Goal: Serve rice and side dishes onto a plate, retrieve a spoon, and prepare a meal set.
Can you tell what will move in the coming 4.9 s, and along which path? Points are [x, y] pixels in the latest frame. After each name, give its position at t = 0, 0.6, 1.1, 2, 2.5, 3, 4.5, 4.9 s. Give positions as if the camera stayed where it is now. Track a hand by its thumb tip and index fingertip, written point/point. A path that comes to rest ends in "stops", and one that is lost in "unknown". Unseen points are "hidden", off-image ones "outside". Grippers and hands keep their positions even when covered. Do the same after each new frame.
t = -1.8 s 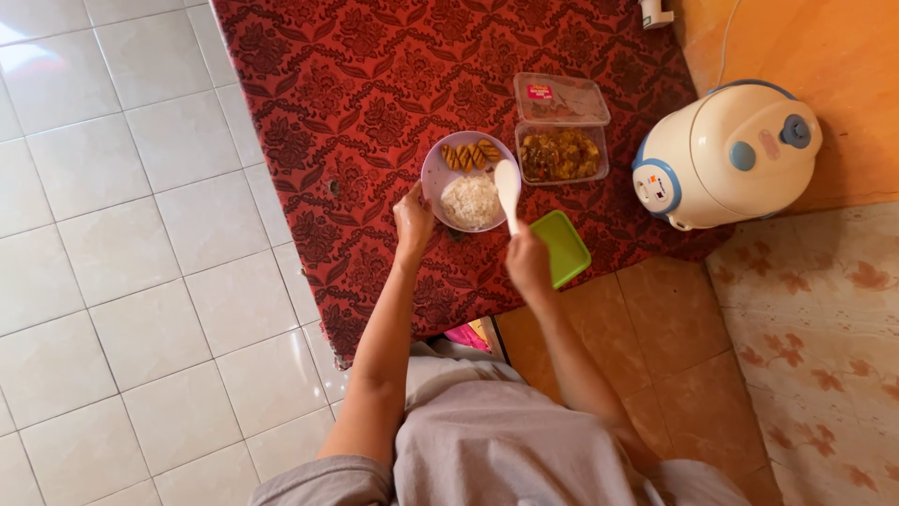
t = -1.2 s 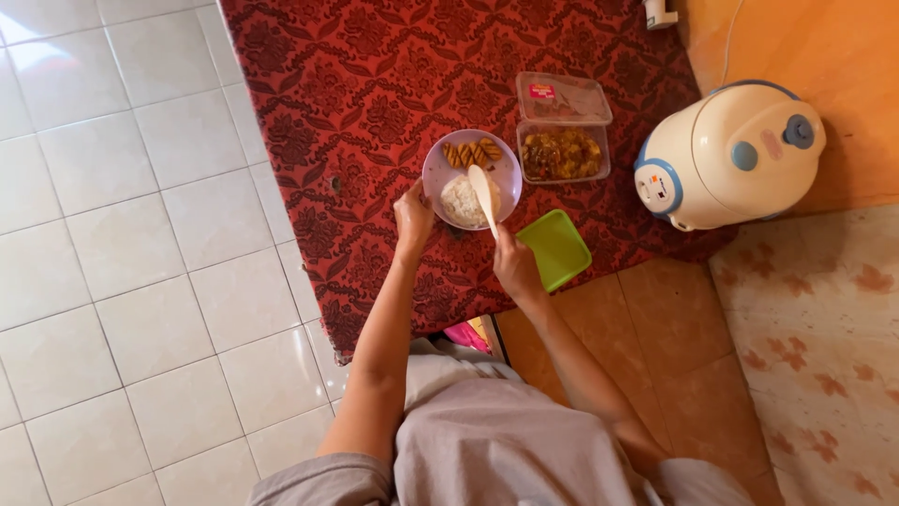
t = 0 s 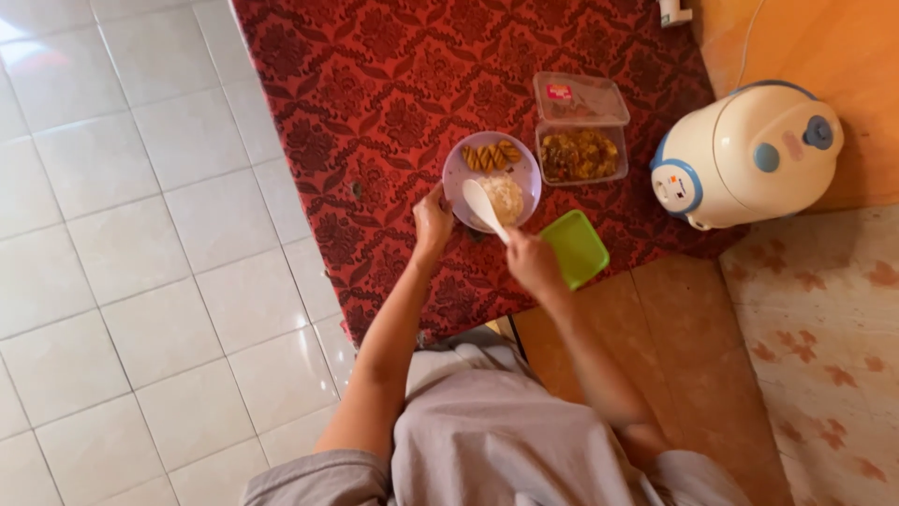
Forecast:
white rice paddle: [483, 208] [497, 230] [526, 200] [508, 202] [512, 194] [511, 231] [504, 188] [479, 190]
right hand: [510, 242]/[506, 227] [535, 242]/[527, 232] [550, 234]/[548, 222] [534, 226]/[533, 219] [540, 218]/[535, 210] [550, 244]/[537, 236] [535, 215]/[528, 201] [499, 206]/[514, 208]

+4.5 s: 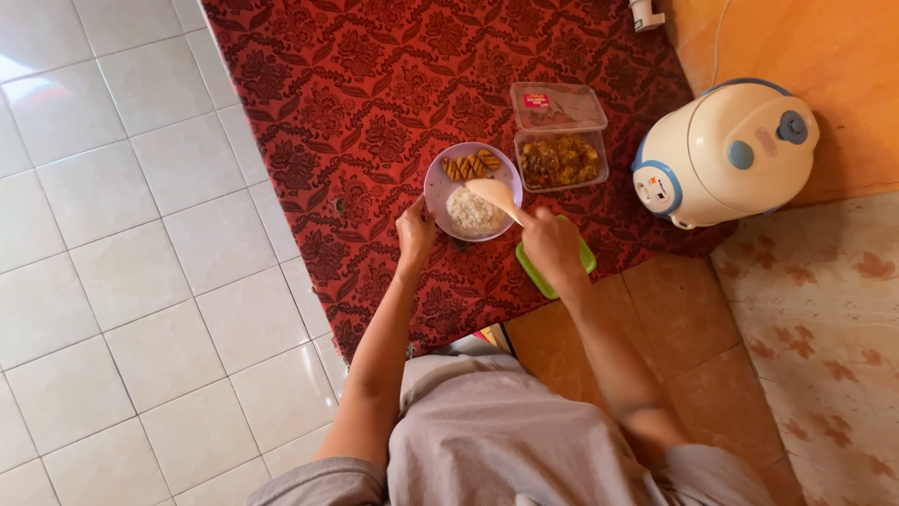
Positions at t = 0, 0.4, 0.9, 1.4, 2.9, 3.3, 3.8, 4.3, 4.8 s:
white rice paddle: [496, 197] [471, 200] [468, 213] [475, 219] [523, 191] [584, 186] [788, 188] [797, 168] [768, 179]
left hand: [432, 212]/[424, 188] [428, 212]/[421, 190] [429, 210]/[420, 188] [429, 207]/[420, 184] [426, 207]/[410, 179] [557, 217]/[553, 206] [726, 206]/[726, 197] [731, 186]/[726, 188] [712, 193]/[709, 190]
right hand: [529, 222]/[521, 208] [492, 215]/[507, 216] [496, 232]/[494, 231] [507, 244]/[504, 237] [525, 225]/[523, 223] [552, 218]/[549, 215] [715, 204]/[720, 204] [721, 193]/[720, 191] [718, 198]/[719, 199]

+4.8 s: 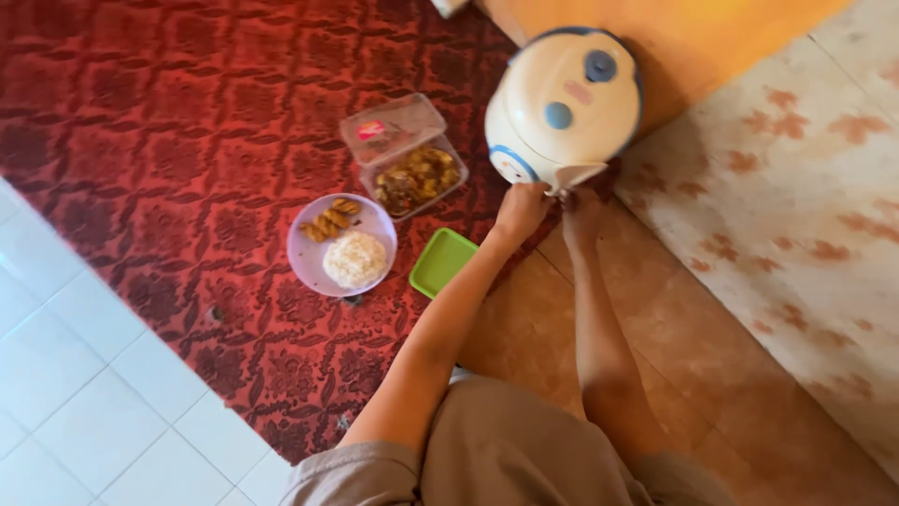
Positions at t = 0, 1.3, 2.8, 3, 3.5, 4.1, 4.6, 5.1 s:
white rice paddle: [575, 177] [601, 170] [601, 170] [601, 170] [601, 170] [601, 170] [601, 170] hidden
row of golden fried slices: [329, 219] [315, 217] [313, 210] [317, 210] [315, 208] [292, 234] stops
left hand: [549, 193]/[547, 190] [299, 229]/[287, 213] [304, 233]/[287, 211] [304, 233]/[287, 211] [303, 233]/[285, 210] [209, 266]/[198, 229] [57, 497]/[38, 422] outside
right hand: [566, 189]/[569, 189] [327, 217]/[308, 204] [335, 190]/[323, 183] [339, 202]/[339, 187] [334, 203]/[335, 187] [349, 211]/[354, 181] [238, 346]/[231, 291] outside

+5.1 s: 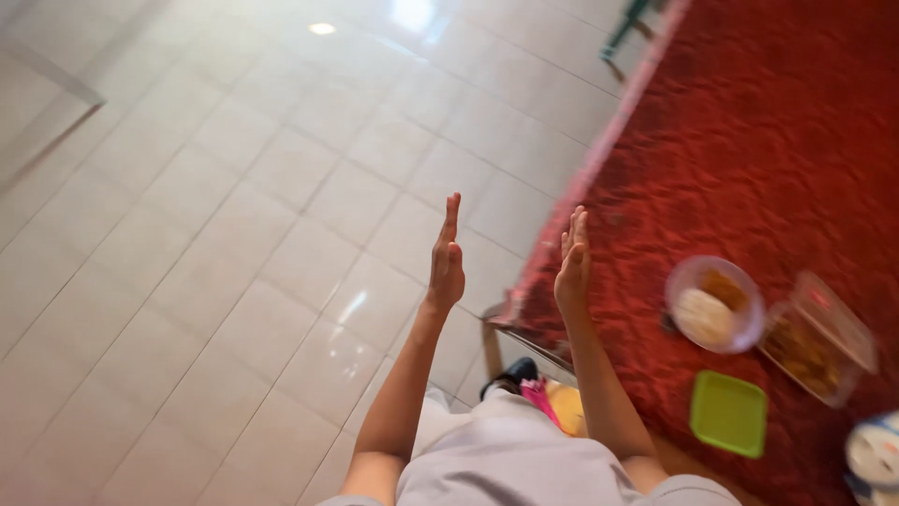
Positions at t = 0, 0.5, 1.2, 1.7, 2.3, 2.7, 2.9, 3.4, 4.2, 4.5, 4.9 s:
left hand: [452, 243]/[450, 195] [160, 349]/[135, 300] outside outside outside outside outside outside unknown
right hand: [582, 246]/[585, 211] [295, 246]/[292, 203] outside outside outside outside outside outside unknown

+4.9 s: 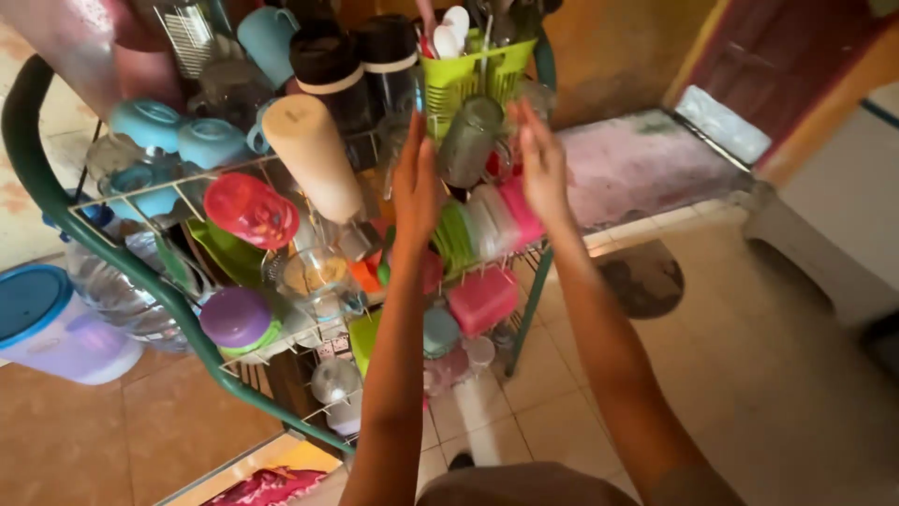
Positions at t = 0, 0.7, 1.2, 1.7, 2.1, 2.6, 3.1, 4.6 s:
small white plastic spoon: [457, 25] [478, 11] [469, 28] [472, 17] outside [484, 110] [308, 302] hidden
left hand: [421, 142]/[411, 109] [455, 27]/[452, 13] [452, 22]/[447, 19] [452, 5]/[447, 6] outside [465, 123]/[459, 113] [313, 311]/[308, 310] unknown
right hand: [529, 132]/[526, 98] [464, 25]/[474, 22] [464, 16]/[468, 8] [460, 13]/[465, 11] outside [482, 105]/[473, 91] [331, 324]/[323, 324] outside

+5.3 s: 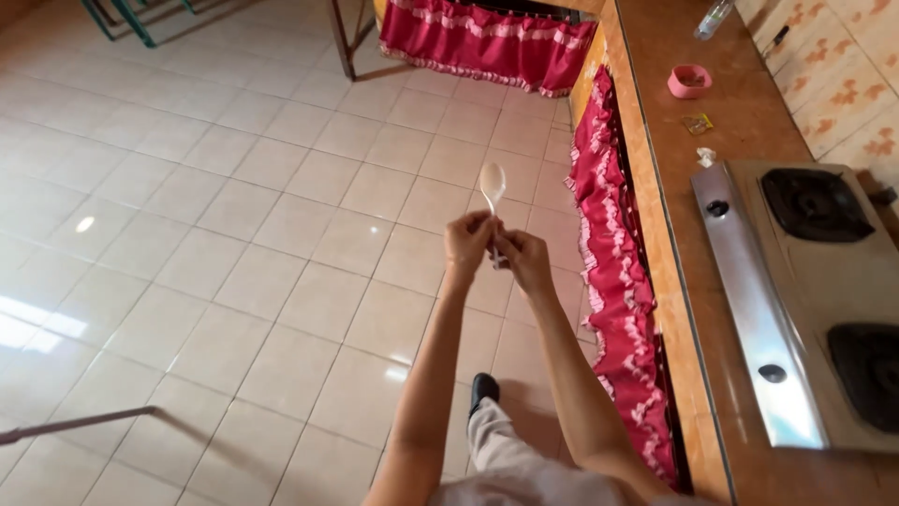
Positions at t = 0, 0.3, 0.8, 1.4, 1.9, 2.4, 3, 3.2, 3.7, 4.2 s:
small white plastic spoon: [493, 202] [471, 130] [446, 54] outside outside outside outside outside outside outside
left hand: [491, 219]/[495, 218] [472, 138]/[473, 138] [449, 59]/[449, 60] outside outside outside outside outside outside outside
right hand: [499, 239]/[492, 244] [477, 154]/[472, 162] [453, 70]/[451, 79] outside outside outside outside outside outside outside

